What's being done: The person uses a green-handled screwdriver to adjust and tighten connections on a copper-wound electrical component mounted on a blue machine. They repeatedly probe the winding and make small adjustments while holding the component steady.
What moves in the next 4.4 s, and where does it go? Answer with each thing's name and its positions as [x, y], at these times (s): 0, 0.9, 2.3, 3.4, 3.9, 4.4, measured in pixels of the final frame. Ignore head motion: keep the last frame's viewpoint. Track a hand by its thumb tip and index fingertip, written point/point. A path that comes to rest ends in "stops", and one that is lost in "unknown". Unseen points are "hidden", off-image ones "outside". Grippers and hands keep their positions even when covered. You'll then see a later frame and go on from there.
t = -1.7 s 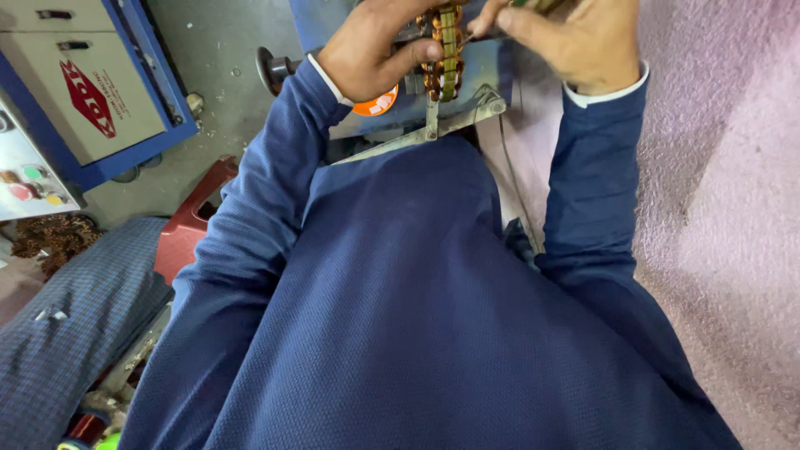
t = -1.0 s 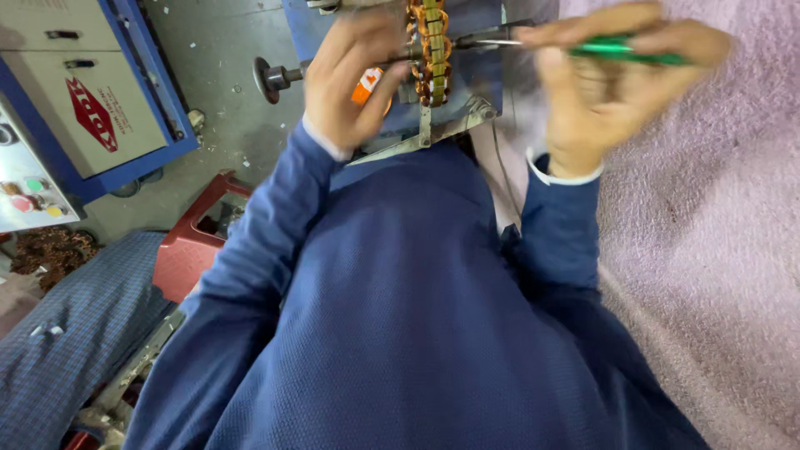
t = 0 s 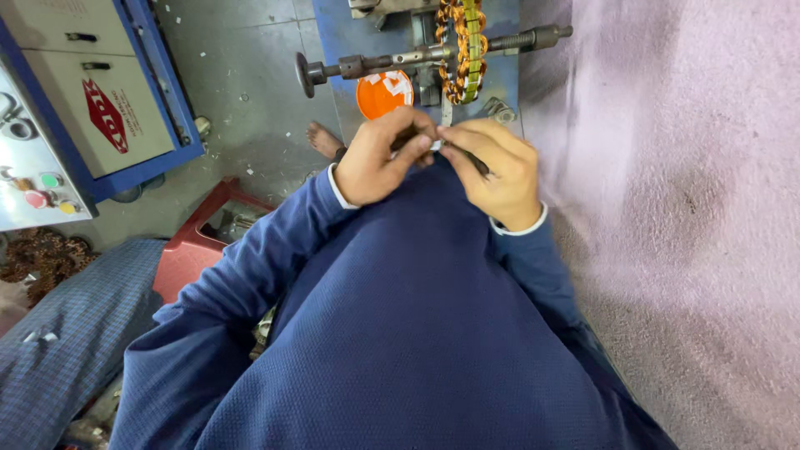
green-handled screwdriver: [470, 157] [490, 135] [513, 51] [531, 65] [549, 92] [545, 90]
copper-wound stator: [464, 49] [464, 49] [451, 61] [435, 58] [444, 64] [452, 69]
small white insulation paper piece: [436, 145] [461, 127] [466, 69] [452, 67] hidden hidden
left hand: [424, 139]/[427, 134] [452, 127]/[454, 116] [447, 59]/[469, 31] [444, 68]/[442, 24] unknown
right hand: [448, 146]/[448, 132] [468, 118]/[472, 116] [472, 68]/[476, 64] [528, 67]/[551, 17] [513, 84]/[600, 78] [508, 83]/[570, 87]

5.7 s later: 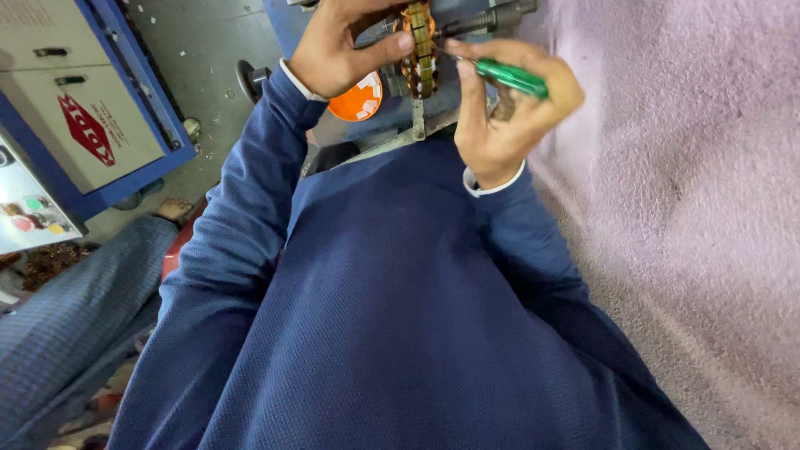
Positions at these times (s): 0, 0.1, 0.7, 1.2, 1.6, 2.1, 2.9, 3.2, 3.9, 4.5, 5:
green-handled screwdriver: [498, 71] [512, 82] outside [487, 38] [590, 76] [525, 115] [495, 121] [489, 123] [445, 145] [452, 135] [474, 89]
copper-wound stator: [419, 45] [415, 44] [411, 39] [402, 37] [404, 45] [404, 45] [404, 45] [404, 45] [404, 45] [404, 45] [410, 56]
orange dish of paper pieces: [354, 95] [354, 95] [354, 95] [354, 95] [354, 95] [356, 94] [317, 83] [307, 72] stops
small white insulation paper piece: hidden hidden hidden hidden hidden hidden hidden hidden [407, 120] [418, 125] [434, 56]
left hand: [406, 45]/[413, 2] [410, 37]/outside [411, 46]/outside [405, 43]/outside [354, 107]/[353, 97] [370, 83]/[367, 78] [383, 100]/[386, 78] [390, 101]/[387, 87] [395, 123]/[394, 113] [404, 125]/[416, 119] [408, 59]/[418, 14]
right hand: [465, 58]/[529, 54] [480, 68]/[555, 76] outside [455, 40]/[506, 15] [579, 56]/[627, 33] [505, 101]/[528, 77] [470, 106]/[467, 88] [464, 110]/[457, 94] [419, 119]/[420, 111] [425, 118]/[430, 113] [442, 64]/[448, 52]

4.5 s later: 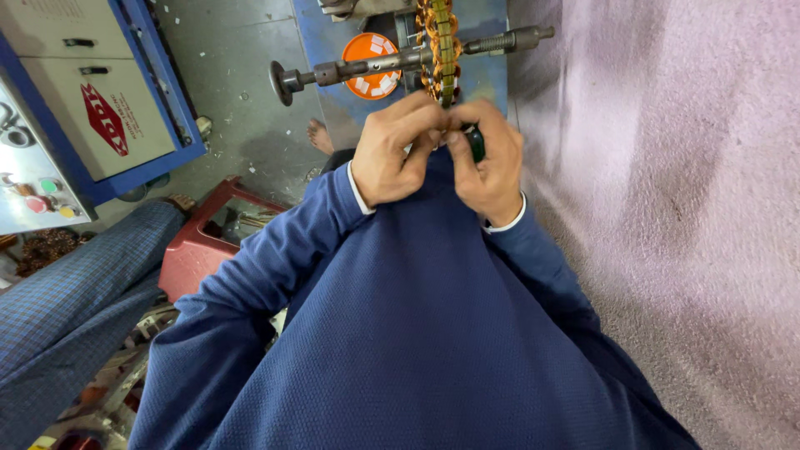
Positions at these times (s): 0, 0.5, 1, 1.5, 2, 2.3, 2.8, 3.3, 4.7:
green-handled screwdriver: [475, 143] [499, 101] [492, 102] [501, 46] [502, 32] [500, 36] [500, 45] [500, 50] [503, 40]
copper-wound stator: [439, 49] [444, 67] [448, 67] [442, 71] [434, 66] [431, 68] [430, 64] [433, 60] [440, 58]
small white insulation paper piece: [444, 131] [465, 69] [464, 65] [458, 71] [456, 68] [455, 73] [454, 74] [449, 76] [448, 63]
left hand: [430, 131]/[443, 125] [436, 71]/[450, 31] [438, 74]/[462, 38] [439, 64]/[459, 35] [434, 81]/[453, 32] [432, 86]/[451, 32] [430, 90]/[450, 34] [431, 98]/[451, 38] [435, 75]/[449, 21]
right hand: [451, 125]/[456, 121] [470, 77]/[479, 66] [469, 73]/[475, 64] [465, 74]/[469, 63] [460, 62]/[465, 48] [455, 68]/[463, 52] [455, 72]/[465, 55] [451, 75]/[471, 63] [453, 53]/[471, 51]

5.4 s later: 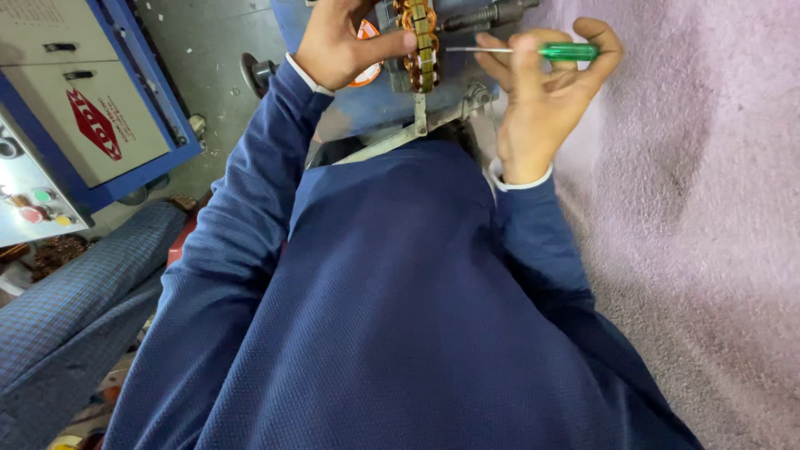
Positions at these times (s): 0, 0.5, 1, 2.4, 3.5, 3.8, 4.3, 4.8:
green-handled screwdriver: [540, 51] [508, 71] [496, 37] [605, 45] [428, 151] [430, 152] [449, 124] [475, 75]
small white insulation paper piece: hidden hidden hidden hidden [379, 130] [390, 149] [419, 111] [438, 38]
right hand: [523, 44]/[579, 23] [477, 60]/[555, 61] [470, 41]/[528, 16] [581, 16]/[644, 3] [408, 141]/[403, 125] [402, 145]/[403, 136] [428, 111]/[430, 107] [447, 45]/[455, 34]

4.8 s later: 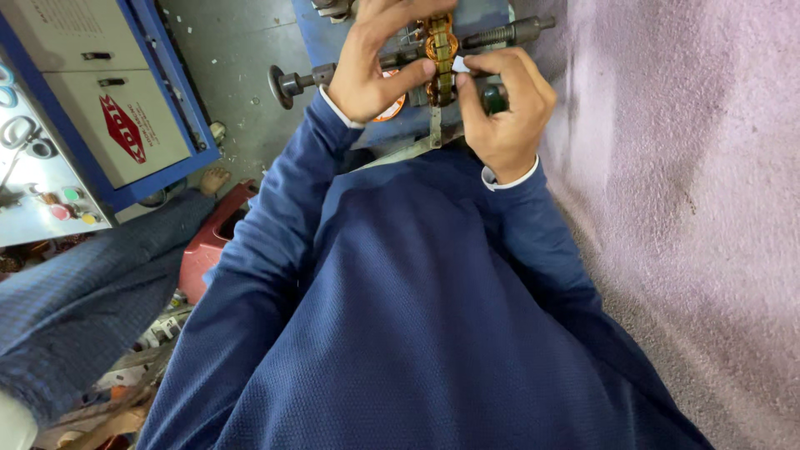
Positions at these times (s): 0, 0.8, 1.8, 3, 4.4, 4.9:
green-handled screwdriver: [492, 99] [482, 88] [502, 17] [516, 59] [514, 61] [589, 103]
left hand: [430, 68]/[441, 8] [428, 63]/[450, 34] [428, 73]/[435, 18] [434, 68]/[435, 28] [433, 63]/[440, 15] [367, 101]/[368, 91]
right hand: [467, 70]/[477, 61] [461, 69]/[465, 60] [459, 56]/[468, 33] [491, 58]/[545, 64] [493, 53]/[547, 38] [572, 85]/[627, 70]

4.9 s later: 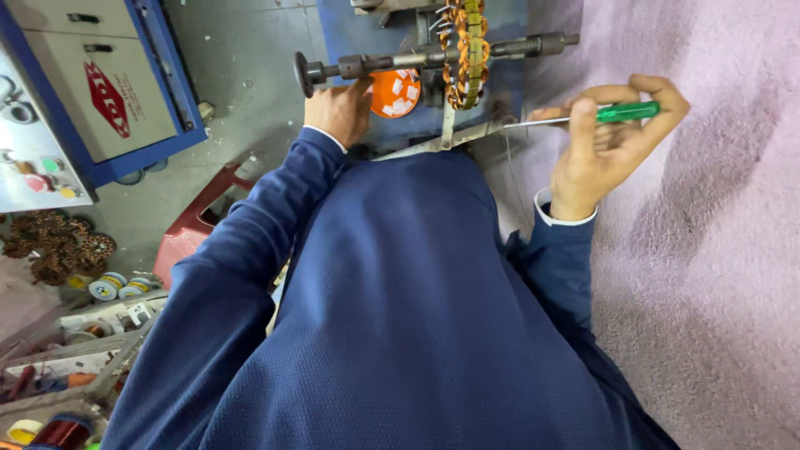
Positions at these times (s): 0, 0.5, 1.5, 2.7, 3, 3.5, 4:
green-handled screwdriver: [602, 115] [564, 113] [495, 140] [515, 102] [509, 101] [497, 80] [519, 43]
copper-wound stator: [468, 53] [468, 53] [468, 53] [456, 61] stops
small white insulation paper piece: hidden hidden [449, 125] [481, 70] [477, 67] [469, 66] [469, 63]
left hand: [370, 97]/[373, 87] [372, 103]/[373, 76] [438, 137]/[436, 130] [448, 73]/[470, 16] [448, 77]/[476, 40] [444, 63]/[474, 33] [443, 78]/[470, 28]
right hand: [588, 96]/[641, 86] [543, 99]/[588, 85] [459, 134]/[467, 115] [490, 77]/[498, 68] [483, 74]/[491, 65] [476, 68]/[483, 59] [473, 64]/[482, 52]

